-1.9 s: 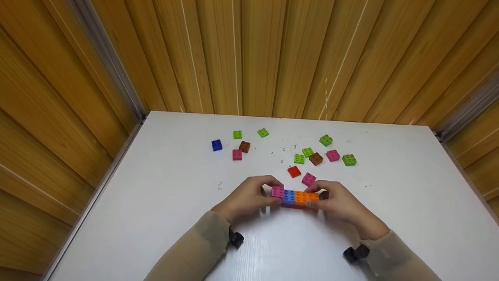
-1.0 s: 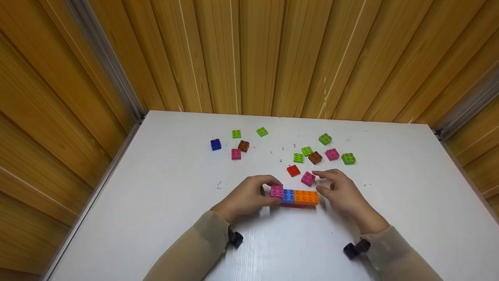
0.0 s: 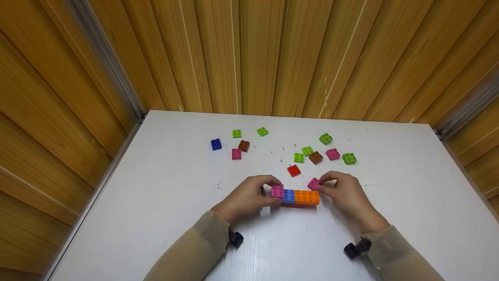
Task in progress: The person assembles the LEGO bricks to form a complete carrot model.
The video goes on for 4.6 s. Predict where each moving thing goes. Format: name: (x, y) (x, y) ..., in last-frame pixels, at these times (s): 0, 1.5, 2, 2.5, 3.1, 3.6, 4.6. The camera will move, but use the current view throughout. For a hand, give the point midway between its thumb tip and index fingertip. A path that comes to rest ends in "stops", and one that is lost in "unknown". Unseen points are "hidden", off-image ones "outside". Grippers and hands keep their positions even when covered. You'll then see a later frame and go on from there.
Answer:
left hand: (287, 197) (286, 194) (286, 194) (286, 195) (286, 194) (286, 195) (261, 163)

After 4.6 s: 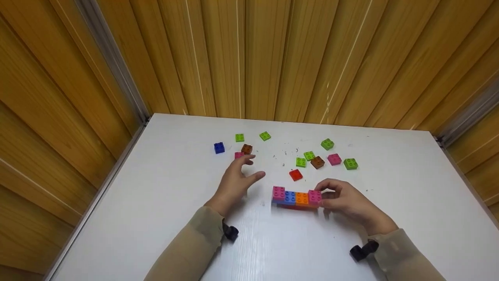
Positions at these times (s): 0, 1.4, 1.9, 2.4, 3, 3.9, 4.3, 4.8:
pink square brick: (238, 155) (242, 161) (251, 159) (270, 167) (288, 183) (291, 192) stops
left hand: (264, 167) (244, 163) (254, 163) (273, 171) (291, 187) (295, 196) stops

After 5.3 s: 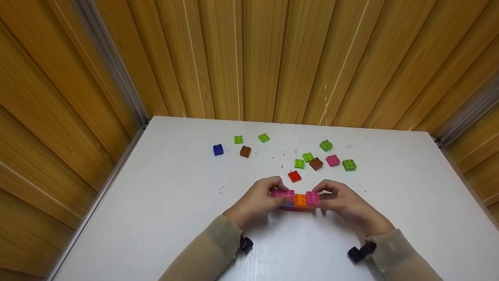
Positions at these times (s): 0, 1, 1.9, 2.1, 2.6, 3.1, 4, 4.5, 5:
lime green square brick: (349, 165) (349, 165) (349, 165) (349, 166) (347, 163) (333, 161) (303, 187) (300, 195) (301, 196)
right hand: (318, 202) (355, 151) (356, 166) (356, 166) (354, 164) (337, 164) (309, 190) (307, 198) (305, 199)

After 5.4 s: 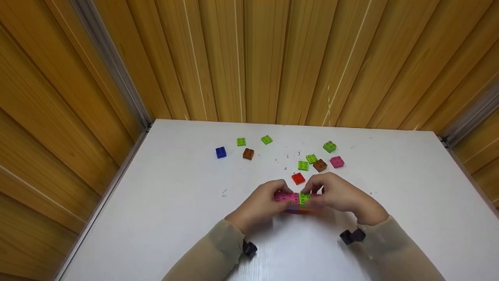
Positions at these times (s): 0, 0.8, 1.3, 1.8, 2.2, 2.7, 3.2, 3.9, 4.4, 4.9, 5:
dark blue square brick: (221, 152) (221, 152) (221, 152) (221, 152) (221, 152) (221, 152) (220, 152) (227, 152) (242, 155) (258, 159) (262, 160)
left hand: (298, 203) (301, 204) (300, 204) (295, 196) (256, 167) (220, 153) (220, 155) (228, 156) (243, 159) (259, 163) (263, 165)
right hand: (309, 202) (312, 203) (322, 202) (323, 203) (322, 204) (321, 204) (322, 204) (322, 203) stops

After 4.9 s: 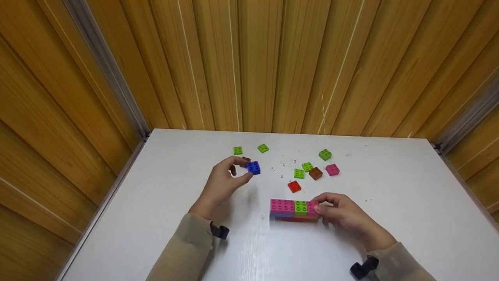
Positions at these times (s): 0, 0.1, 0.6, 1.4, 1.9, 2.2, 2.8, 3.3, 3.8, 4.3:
dark blue square brick: (253, 168) (257, 169) (272, 181) (282, 197) stops
left hand: (255, 171) (258, 174) (273, 185) (284, 200) (284, 203) (286, 200) (288, 200) (288, 202) stops

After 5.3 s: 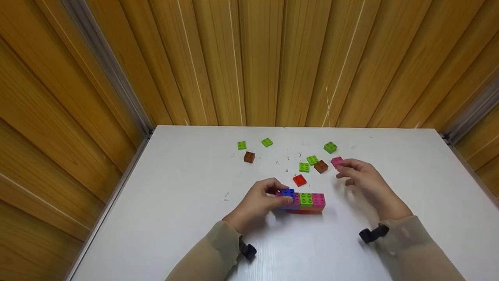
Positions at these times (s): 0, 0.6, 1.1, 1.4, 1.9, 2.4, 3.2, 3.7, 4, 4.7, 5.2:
pink square brick: (337, 162) (337, 162) (337, 164) (338, 165) (340, 167) (330, 170) (313, 187) (312, 194) stops
right hand: (338, 168) (345, 160) (346, 167) (345, 168) (344, 169) (333, 172) (316, 191) (316, 197) stops

